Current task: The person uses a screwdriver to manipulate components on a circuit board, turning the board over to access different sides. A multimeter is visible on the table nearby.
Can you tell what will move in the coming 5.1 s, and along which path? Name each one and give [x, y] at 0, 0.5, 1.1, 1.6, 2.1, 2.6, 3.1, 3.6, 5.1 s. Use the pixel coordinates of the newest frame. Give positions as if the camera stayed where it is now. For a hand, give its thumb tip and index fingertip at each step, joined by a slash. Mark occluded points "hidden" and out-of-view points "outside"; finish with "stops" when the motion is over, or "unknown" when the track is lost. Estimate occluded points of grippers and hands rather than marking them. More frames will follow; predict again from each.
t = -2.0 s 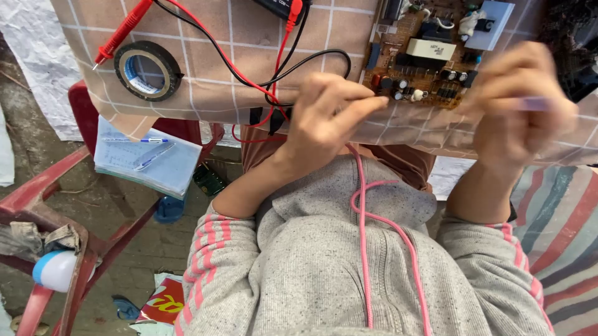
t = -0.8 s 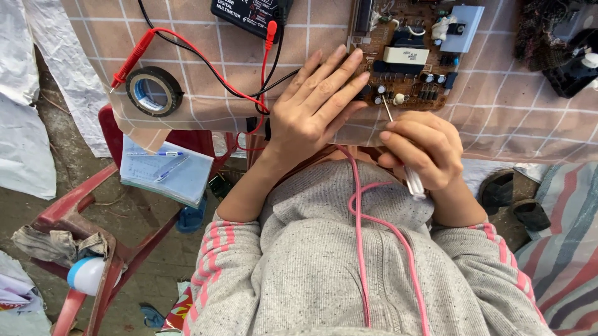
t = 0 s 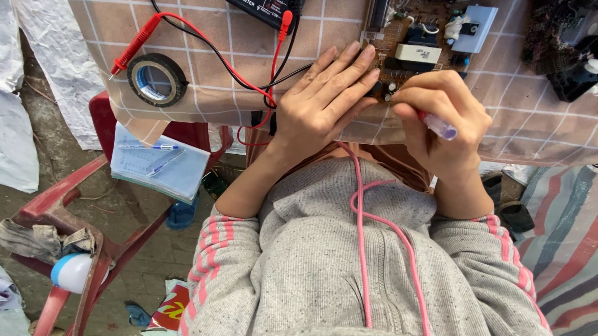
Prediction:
screwdriver with clear and red handle: [425, 118] [440, 113] [466, 120] [471, 113] [459, 110] [440, 109] [414, 103] [497, 148] [462, 164]
left hand: [378, 96]/[379, 68] [378, 98]/[379, 70] [384, 97]/[382, 67] [385, 99]/[384, 69] [382, 100]/[382, 71] [383, 99]/[381, 71] [376, 100]/[375, 70] [383, 95]/[380, 67] [407, 112]/[408, 82]
right hand: [399, 106]/[398, 97] [414, 97]/[404, 101] [476, 121]/[441, 111] [465, 105]/[436, 102] [446, 101]/[425, 100] [423, 98]/[412, 96] [395, 87]/[400, 91] [512, 157]/[474, 136] [443, 143]/[457, 139]

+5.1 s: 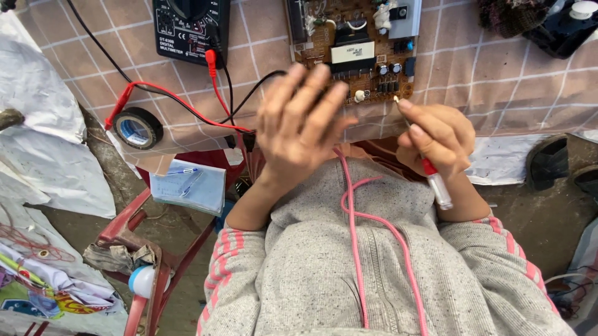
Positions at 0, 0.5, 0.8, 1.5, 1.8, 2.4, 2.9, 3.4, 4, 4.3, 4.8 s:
screwdriver with clear and red handle: [423, 157] [415, 155] [412, 154] [409, 153] [416, 153] [407, 149] [409, 150] [432, 83] [443, 95] [460, 88] [456, 90]
left hand: [356, 111]/[338, 86] [395, 94]/[399, 61] [392, 97]/[397, 60] [393, 95]/[394, 62] [393, 94]/[394, 61] [394, 94]/[393, 63] [392, 95]/[392, 64] [388, 109]/[389, 60] [388, 101]/[381, 55] stops
right hand: [401, 136]/[414, 130] [401, 132]/[408, 129] [400, 129]/[407, 126] [402, 128]/[409, 126] [405, 127]/[411, 125] [396, 124]/[403, 122] [402, 121]/[405, 122] [396, 81]/[404, 77] [399, 84]/[407, 84] [405, 81]/[416, 82] [398, 78]/[407, 82]

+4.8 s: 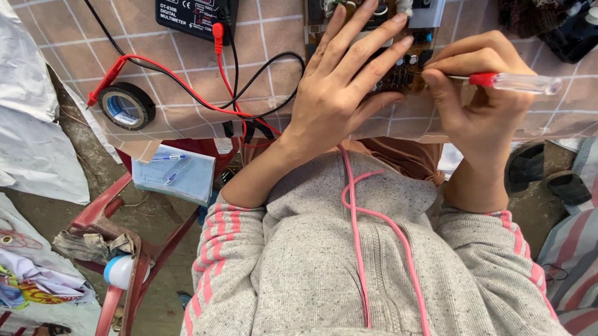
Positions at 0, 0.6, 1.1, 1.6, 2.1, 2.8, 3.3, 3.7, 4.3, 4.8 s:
screwdriver with clear and red handle: [486, 80] [442, 60] [425, 48] [395, 45] [367, 59] [385, 54] [395, 53] [397, 54] [451, 44] [432, 37]
left hand: [410, 87]/[408, 38] [410, 91]/[408, 38] [406, 98]/[409, 36] [407, 96]/[393, 42] [405, 92]/[346, 29] [406, 89]/[360, 26] [407, 88]/[363, 26] stops
right hand: [426, 64]/[433, 69] [400, 72]/[431, 59] [412, 54]/outside [387, 47]/[377, 4] [371, 60]/[338, 37] [387, 60]/[365, 27] [397, 55]/[382, 25] [396, 57]/[387, 23] [451, 48]/[493, 1] [435, 44]/outside

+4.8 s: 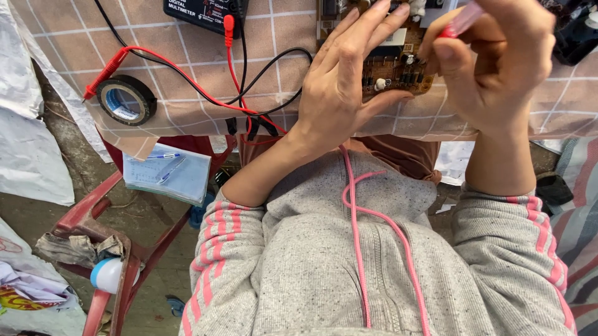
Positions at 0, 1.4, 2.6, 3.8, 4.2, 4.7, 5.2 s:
screwdriver with clear and red handle: [448, 34] [431, 38] [435, 40] [420, 26] [419, 22] [479, 105] [437, 98]
right hand: [451, 40]/outside [429, 50]/[435, 6] [435, 52]/outside [421, 38]/outside [421, 32]/[412, 7] [483, 108]/[540, 104] [444, 96]/[458, 89]

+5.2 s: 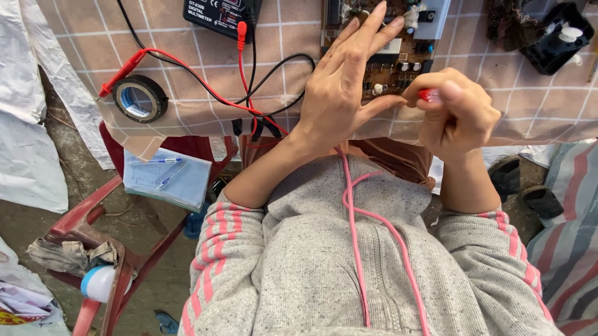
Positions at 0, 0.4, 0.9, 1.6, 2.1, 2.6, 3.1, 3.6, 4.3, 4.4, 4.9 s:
screwdriver with clear and red handle: [426, 95] [412, 92] [430, 93] [461, 95] [454, 121] [396, 141] [370, 123] [371, 132] [380, 134] stops
right hand: [433, 95]/[444, 85] [417, 87]/[402, 82] [403, 85]/[391, 81] [466, 97]/[501, 94] [456, 127]/[486, 142] [383, 143]/[378, 161] [329, 127]/[349, 115] [344, 140]/[368, 131] [363, 152]/[380, 135] [363, 152]/[381, 134] [372, 149]/[362, 157]

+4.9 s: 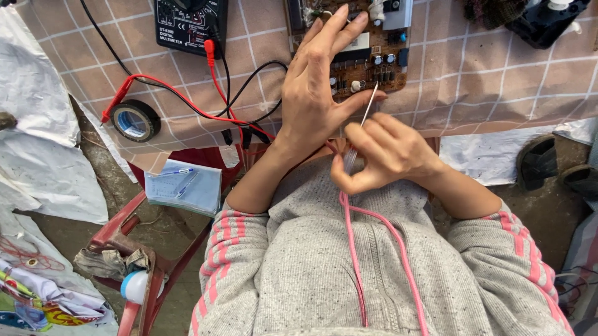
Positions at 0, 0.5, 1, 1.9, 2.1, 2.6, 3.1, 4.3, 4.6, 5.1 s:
screwdriver with clear and red handle: [359, 133] [463, 101] [457, 94] [441, 116] [436, 116] [437, 109] [424, 120] [433, 109] [430, 111] [429, 118]
left hand: [383, 89]/[344, 29] [384, 77]/[369, 60] [373, 78]/[371, 67] [376, 80]/[373, 65] [375, 80]/[373, 64] [376, 77]/[372, 64] [380, 78]/[372, 68] [378, 61]/[381, 47] [379, 60]/[384, 51] [379, 63]/[387, 54]
right hand: [352, 148]/[340, 158] [507, 108]/[479, 102] [490, 102]/[467, 99] [461, 135]/[449, 123] [456, 140]/[445, 128] [448, 124]/[435, 116] [426, 138]/[414, 129] [435, 150]/[426, 112] [425, 150]/[421, 114] [415, 149]/[417, 113]

